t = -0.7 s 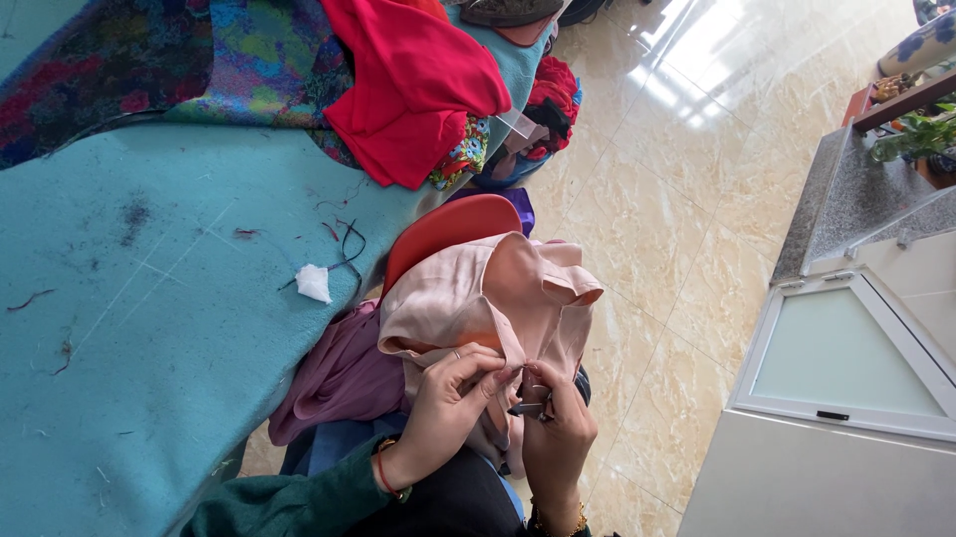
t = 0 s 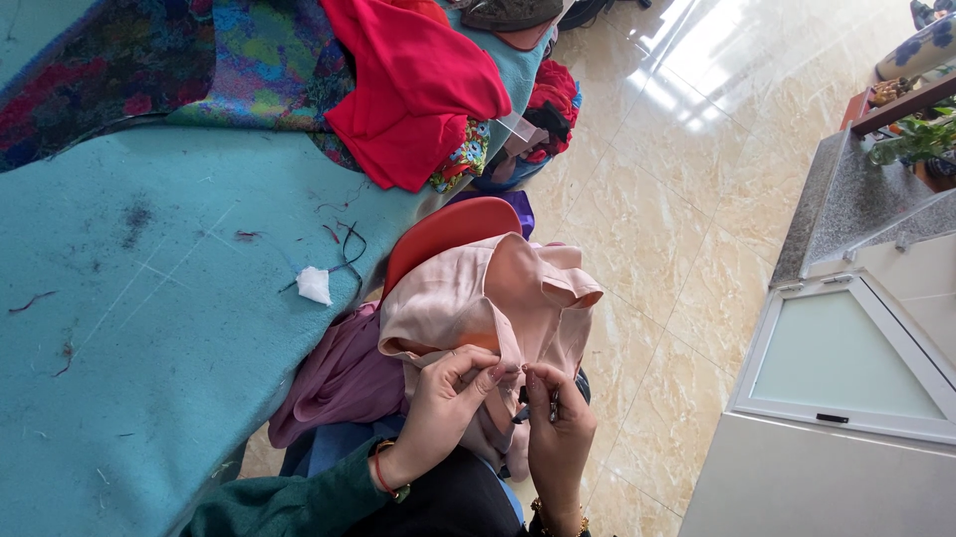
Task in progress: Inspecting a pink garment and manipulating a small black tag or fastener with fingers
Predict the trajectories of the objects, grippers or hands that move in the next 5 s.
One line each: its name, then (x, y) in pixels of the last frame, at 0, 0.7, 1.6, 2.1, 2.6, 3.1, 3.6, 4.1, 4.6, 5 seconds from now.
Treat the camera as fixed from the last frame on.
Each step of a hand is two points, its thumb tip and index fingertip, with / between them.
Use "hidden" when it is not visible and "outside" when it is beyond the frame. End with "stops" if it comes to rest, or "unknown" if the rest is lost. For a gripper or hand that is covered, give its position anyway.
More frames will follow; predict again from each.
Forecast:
small black thread snips: (535, 410) (532, 409) (542, 406) (547, 408) (524, 406) (557, 403) (544, 407) (539, 412) (542, 407) (545, 402)
left hand: (501, 367)/(511, 368) (508, 376)/(515, 378) (510, 377)/(514, 380) (495, 355)/(506, 363) (501, 361)/(506, 363) (499, 361)/(505, 372) (516, 392)/(514, 364) (512, 377)/(516, 374) stops
right hand: (532, 378)/(525, 374) (531, 376)/(530, 370) (526, 376)/(528, 377) (534, 389)/(523, 384) (533, 381)/(521, 362) (548, 372)/(538, 366) (530, 380)/(524, 364) (516, 389)/(526, 369) (536, 380)/(533, 370) (535, 374)/(536, 369)

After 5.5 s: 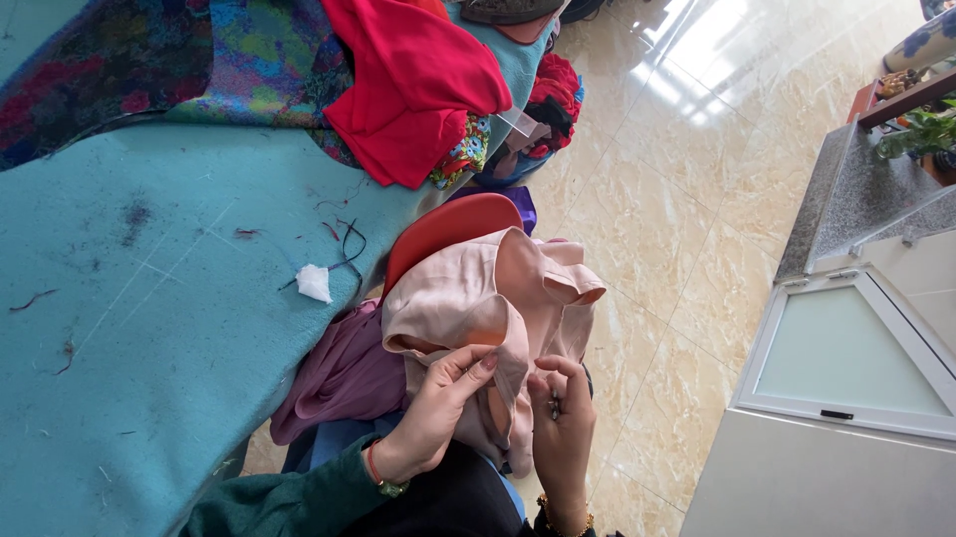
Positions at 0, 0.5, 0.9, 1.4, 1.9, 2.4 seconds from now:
small black thread snips: (553, 403) (537, 387) (533, 373) (529, 371) (528, 370) hidden
left hand: (493, 361)/(506, 359) (493, 362)/(506, 346) (493, 367)/(498, 352) (494, 368)/(498, 354) (500, 370)/(510, 356) (467, 340)/(468, 326)

